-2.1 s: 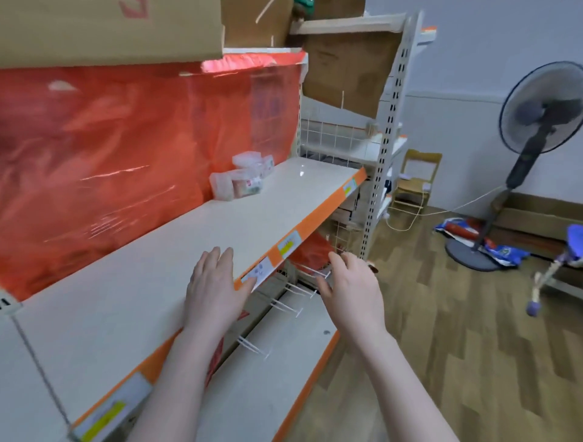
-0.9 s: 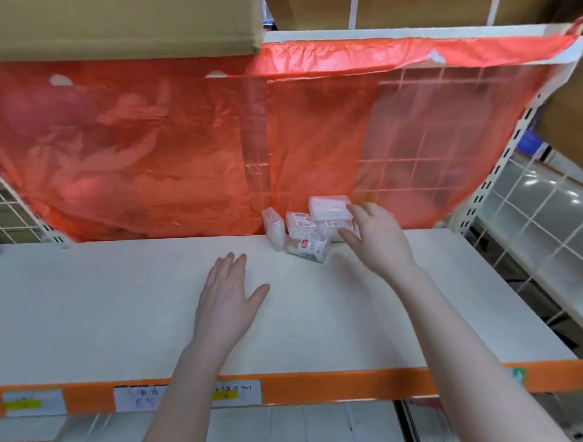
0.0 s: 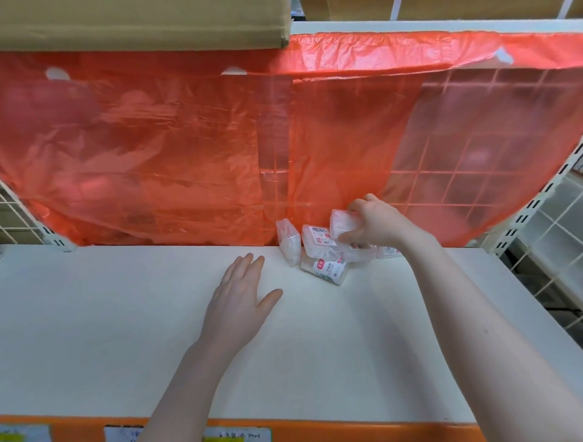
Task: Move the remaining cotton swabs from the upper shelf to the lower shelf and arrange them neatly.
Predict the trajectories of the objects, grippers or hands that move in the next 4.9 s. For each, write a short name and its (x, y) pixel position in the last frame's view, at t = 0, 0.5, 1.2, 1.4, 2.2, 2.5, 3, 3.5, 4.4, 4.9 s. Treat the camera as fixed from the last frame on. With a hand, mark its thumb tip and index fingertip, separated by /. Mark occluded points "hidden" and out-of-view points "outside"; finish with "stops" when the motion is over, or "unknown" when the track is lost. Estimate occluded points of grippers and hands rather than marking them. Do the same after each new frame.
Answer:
clear rectangular cotton swab box: (346, 225) (402, 240) (425, 272) (419, 273) (417, 299) (365, 338) (140, 422) outside outside outside
clear rectangular cotton swab box: (321, 242) (321, 242) (324, 254) (321, 256) (308, 273) (253, 338) outside outside outside outside
left hand: (278, 281)/(259, 247) (320, 250)/(310, 215) (320, 269)/(334, 241) (326, 275)/(329, 242) (322, 300)/(322, 249) (270, 365)/(263, 306) outside outside outside outside
right hand: (337, 239)/(347, 213) (387, 255)/(406, 228) (411, 284)/(429, 254) (406, 286)/(425, 252) (405, 310)/(423, 279) (356, 352)/(370, 314) outside/(137, 390) outside outside outside

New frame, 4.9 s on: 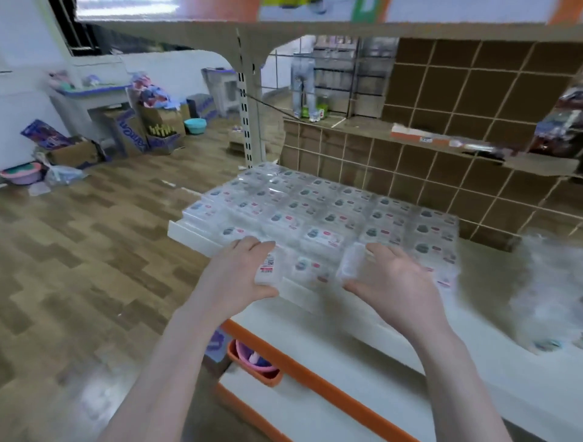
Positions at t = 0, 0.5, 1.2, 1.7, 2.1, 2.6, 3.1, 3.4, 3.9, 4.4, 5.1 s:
clear rectangular cotton swab box: (356, 264) (282, 227) (297, 230) (293, 233) (275, 240) (265, 241) (262, 221) (265, 222) (282, 250) (275, 250) (266, 255)
clear rectangular cotton swab box: (267, 266) (235, 233) (243, 231) (243, 230) (231, 224) stops
left hand: (286, 284)/(280, 230) (243, 245)/(254, 202) (250, 245)/(263, 212) (243, 245)/(252, 222) (216, 228)/(237, 216) (221, 234)/(232, 225) (217, 235)/(228, 225) stops
right hand: (341, 274)/(363, 243) (266, 230)/(295, 228) (287, 236)/(315, 217) (280, 240)/(308, 216) (260, 246)/(290, 217) (256, 247)/(279, 218) (250, 227)/(274, 201) (258, 233)/(277, 197) (279, 266)/(309, 238) (260, 263)/(303, 237) (259, 273)/(279, 235)

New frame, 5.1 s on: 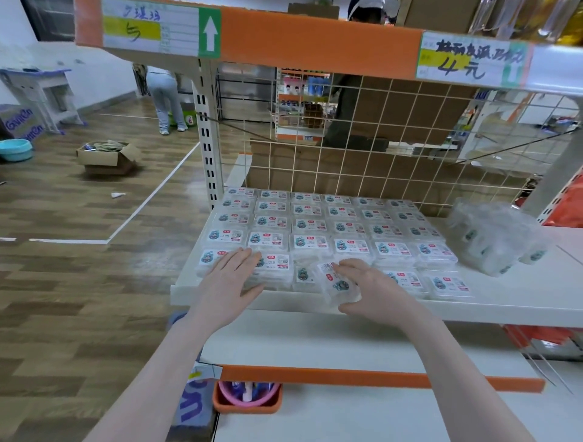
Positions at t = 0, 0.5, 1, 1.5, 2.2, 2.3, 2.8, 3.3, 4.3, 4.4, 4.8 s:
clear rectangular cotton swab box: (337, 282) (335, 280) (328, 280) (321, 276) (312, 268) (312, 268) (314, 269) hidden hidden hidden hidden
left hand: (261, 285)/(253, 264) (259, 286)/(254, 263) (259, 287)/(255, 261) (250, 285)/(254, 260) (246, 288)/(253, 263) (245, 287)/(253, 263) (288, 280)/(280, 244) (545, 331)/(519, 285) outside outside outside
right hand: (335, 301)/(328, 259) (333, 302)/(325, 260) (316, 299)/(330, 250) (317, 289)/(332, 260) (311, 274)/(323, 258) (310, 274)/(323, 259) (361, 283)/(374, 261) outside outside outside outside

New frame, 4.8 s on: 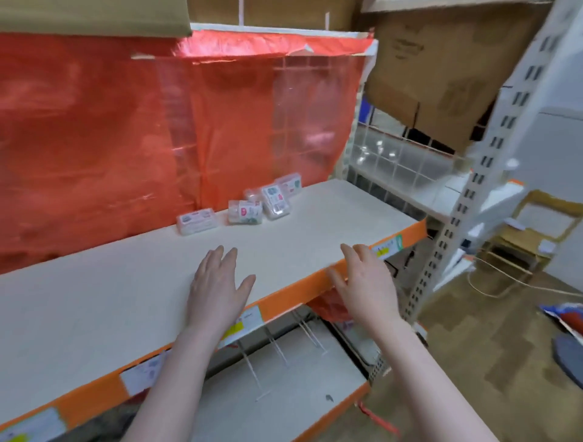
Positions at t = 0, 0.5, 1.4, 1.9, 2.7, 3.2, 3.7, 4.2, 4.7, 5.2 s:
clear rectangular cotton swab box: (274, 200) (274, 200) (271, 191) (278, 193) (308, 205) (308, 210) (311, 222) (313, 224) (289, 244) (170, 350)
round clear cotton swab jar: (245, 212) (245, 212) (245, 212) (245, 212) (252, 212) (249, 212) (257, 217) (259, 218) (234, 258) outside
left hand: (250, 270)/(231, 242) (248, 247)/(223, 227) (219, 230)/(195, 214) (236, 211)/(219, 198) (250, 219)/(245, 201) (254, 203)/(251, 193) (268, 213)/(259, 194) (267, 212)/(256, 191) (245, 250)/(220, 225) outside
right hand: (332, 273)/(345, 255) (310, 223)/(316, 207) (268, 199)/(279, 181) (278, 200)/(281, 179) (311, 210)/(314, 200) (313, 215)/(313, 204) (320, 225)/(319, 218) (323, 224)/(311, 213) (300, 245)/(281, 230) (185, 364)/(153, 335)

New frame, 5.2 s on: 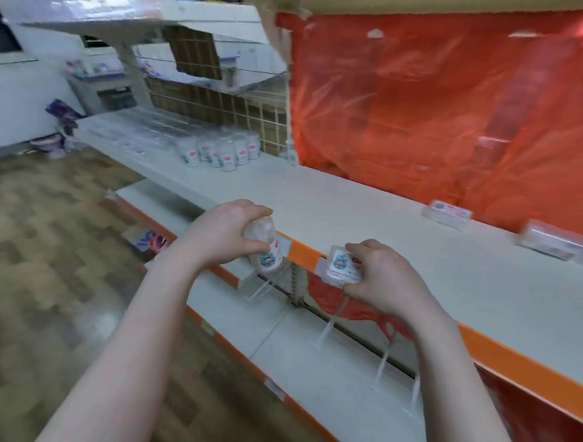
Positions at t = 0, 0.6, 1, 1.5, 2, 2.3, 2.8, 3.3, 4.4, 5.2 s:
clear rectangular cotton swab box: (342, 267) (199, 218) (198, 172) (196, 164) (195, 163) (193, 162) (190, 164) (196, 166) (91, 136) (106, 128)
round clear cotton swab jar: (263, 245) (136, 218) (157, 169) (186, 152) (196, 155) (198, 157) (197, 157) (198, 156) (198, 156) hidden
left hand: (273, 248)/(274, 210) (136, 215)/(145, 185) (157, 165)/(167, 143) (184, 149)/(200, 133) (192, 151)/(209, 137) (194, 154)/(210, 139) (194, 153)/(208, 139) (169, 144)/(179, 140) (58, 130)/(62, 124) (97, 121)/(102, 115)
right hand: (341, 280)/(342, 249) (203, 230)/(212, 208) (199, 183)/(210, 168) (196, 173)/(210, 162) (194, 171)/(210, 162) (191, 170)/(207, 161) (188, 171)/(205, 162) (195, 173)/(208, 162) (92, 144)/(106, 129) (105, 133)/(116, 123)

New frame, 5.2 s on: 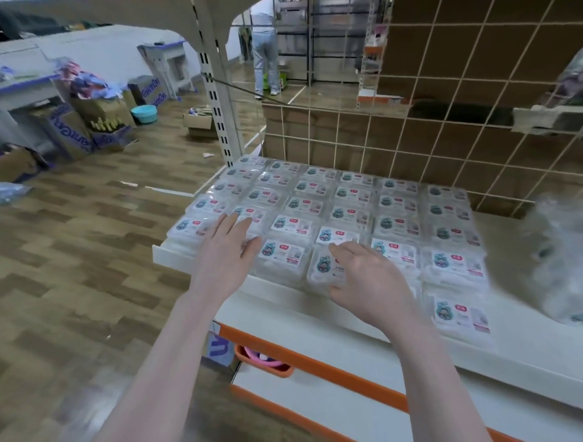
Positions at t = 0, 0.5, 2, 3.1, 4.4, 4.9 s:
left hand: (256, 236)/(246, 215) (262, 237)/(256, 217) (272, 254)/(275, 226) unknown
right hand: (327, 276)/(324, 239) (325, 280)/(332, 242) (391, 338)/(422, 314) unknown

